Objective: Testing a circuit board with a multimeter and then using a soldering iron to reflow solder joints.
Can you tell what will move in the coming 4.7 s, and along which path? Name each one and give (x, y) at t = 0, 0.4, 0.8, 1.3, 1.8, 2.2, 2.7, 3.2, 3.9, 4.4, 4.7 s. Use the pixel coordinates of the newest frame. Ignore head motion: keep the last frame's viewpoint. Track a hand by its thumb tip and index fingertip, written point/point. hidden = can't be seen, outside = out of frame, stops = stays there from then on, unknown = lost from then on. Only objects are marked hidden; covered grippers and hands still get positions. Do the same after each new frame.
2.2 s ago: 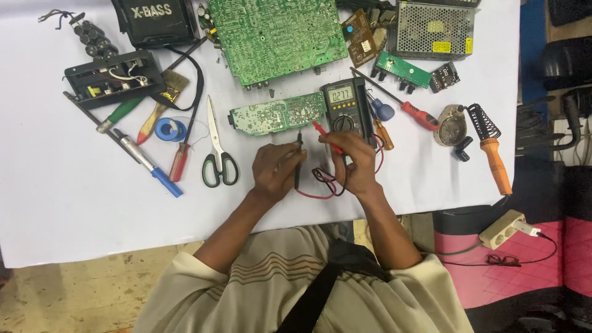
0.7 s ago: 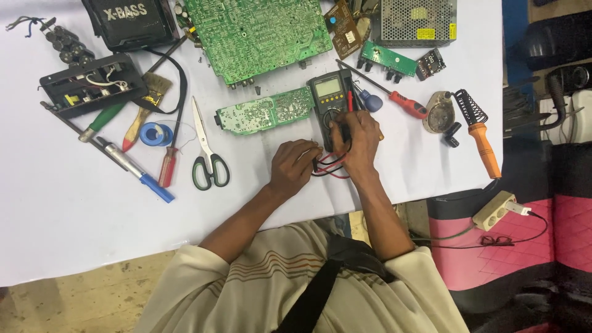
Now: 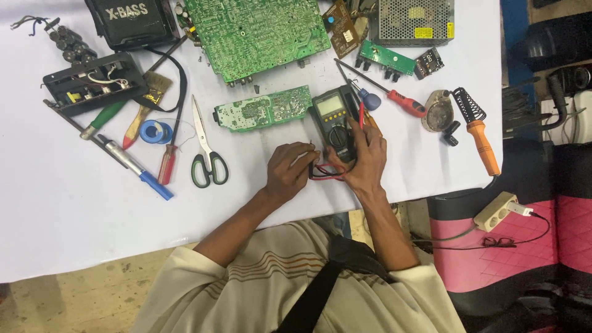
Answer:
black digital multimeter: (338, 125) (360, 154) (362, 137) (357, 133) stops
red multimeter probe: (362, 116) (384, 151) (383, 134) (379, 128) (389, 124) (392, 127) (391, 128) (386, 131) stops
black multimeter probe: (311, 164) (329, 176) (327, 159) (325, 145) (328, 144) (310, 147) (294, 158) (276, 172) stops
orange-handled soldering iron: (480, 138) (480, 138) (480, 138) (480, 138) (480, 138) (480, 138) (480, 138) (480, 138) (479, 162) (408, 158) (368, 156)
left hand: (314, 158)/(319, 154) (332, 172)/(339, 168) (329, 157)/(333, 149) (326, 144)/(333, 139) (329, 146)/(335, 136) (321, 153)/(318, 130) (291, 182)/(289, 148) (282, 208)/(287, 161) (286, 216)/(280, 166) (168, 161)/(152, 153) (167, 142)/(150, 124)
right hand: (330, 149)/(349, 122) (352, 181)/(376, 157) (353, 161)/(371, 142) (352, 156)/(368, 134) (374, 150)/(381, 129) (413, 156)/(394, 132) (392, 160)/(381, 140) (474, 163)/(463, 163) (495, 174)/(488, 170) unknown

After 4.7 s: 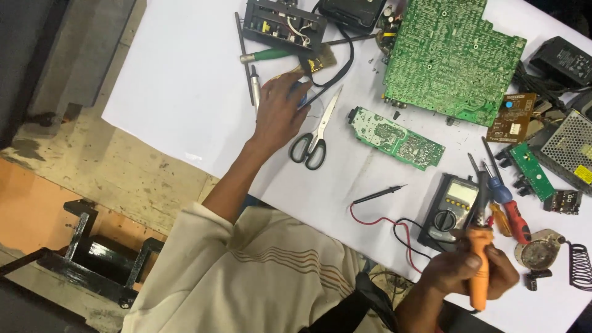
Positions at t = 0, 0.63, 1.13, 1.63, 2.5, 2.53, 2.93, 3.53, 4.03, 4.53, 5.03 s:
orange-handled soldering iron: (479, 248) (426, 211) (443, 195) (393, 141) (380, 133) (384, 134) (423, 154) (405, 150) (409, 167) (411, 183) (407, 180)
blue solder wire spool: (299, 95) hidden hidden hidden (309, 116) (309, 116) (339, 143) (334, 128) (338, 127) (341, 125) (342, 129)
left hand: (307, 106)/(309, 85) (295, 95)/(310, 97) (326, 108)/(325, 102) (345, 129)/(348, 127) (310, 119)/(312, 102) (312, 119)/(313, 102) (348, 150)/(348, 132) (340, 129)/(337, 114) (345, 142)/(342, 116) (351, 140)/(342, 114) (373, 178)/(377, 174)
right hand: (478, 261)/(488, 257) (423, 218)/(433, 209) (436, 212)/(442, 195) (355, 149)/(372, 142) (358, 142)/(365, 135) (361, 143)/(369, 136) (393, 160)/(406, 155) (383, 156)/(385, 150) (392, 174)/(391, 167) (394, 189)/(390, 182) (390, 185)/(388, 180)

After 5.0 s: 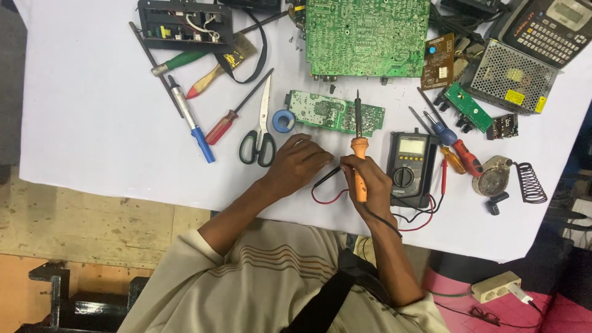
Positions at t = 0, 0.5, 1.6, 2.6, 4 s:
orange-handled soldering iron: (360, 154) (368, 147) (366, 150) (375, 142) (365, 167)
left hand: (328, 161)/(331, 157) (323, 158)/(328, 154) (332, 158)/(337, 153) (327, 140)/(326, 136) (321, 121)/(324, 122)
right hand: (345, 164)/(341, 160) (346, 158)/(352, 148) (347, 154)/(355, 149) (354, 145)/(363, 140) (360, 171)/(368, 160)

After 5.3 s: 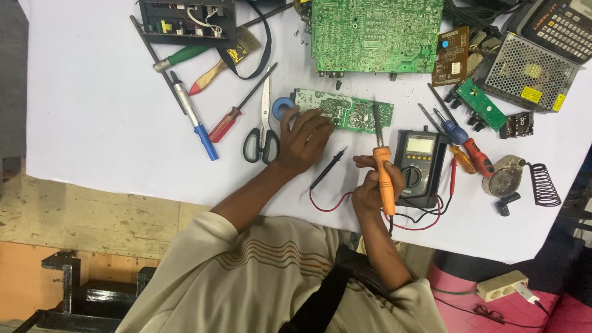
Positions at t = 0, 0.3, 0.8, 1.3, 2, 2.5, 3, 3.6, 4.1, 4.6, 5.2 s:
orange-handled soldering iron: (384, 165) (353, 137) (360, 137) (354, 142) (371, 160) (368, 166) (371, 162) (367, 167) (367, 167) (363, 169) (438, 168)
left hand: (331, 128)/(332, 125) (338, 137)/(336, 135) (335, 155)/(331, 148) (327, 138)/(331, 133) (328, 121)/(331, 116) (328, 117)/(332, 111) (329, 120)/(333, 116) (331, 122)/(335, 118) (327, 121)/(335, 117) (326, 120)/(332, 115) (325, 118)/(330, 114)
right hand: (374, 172)/(381, 162) (342, 136)/(341, 138) (344, 137)/(355, 134) (336, 142)/(345, 140) (367, 169)/(373, 151) (362, 177)/(367, 160) (367, 171)/(371, 156) (363, 177)/(366, 162) (362, 177)/(365, 163) (358, 178)/(361, 164) (452, 186)/(449, 159)

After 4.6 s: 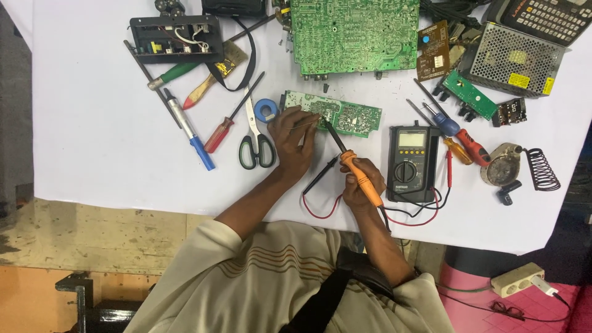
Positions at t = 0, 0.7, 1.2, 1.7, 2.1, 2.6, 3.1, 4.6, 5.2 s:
orange-handled soldering iron: (354, 166) (425, 158) (393, 151) (368, 146) (362, 150) (366, 152) (373, 156) (361, 162) (360, 161)
right hand: (350, 175)/(353, 162) (439, 174)/(435, 148) outside (372, 153)/(372, 141) (360, 159)/(363, 146) (373, 167)/(372, 146) (370, 156)/(371, 142) (355, 162)/(357, 146) (354, 161)/(357, 146)

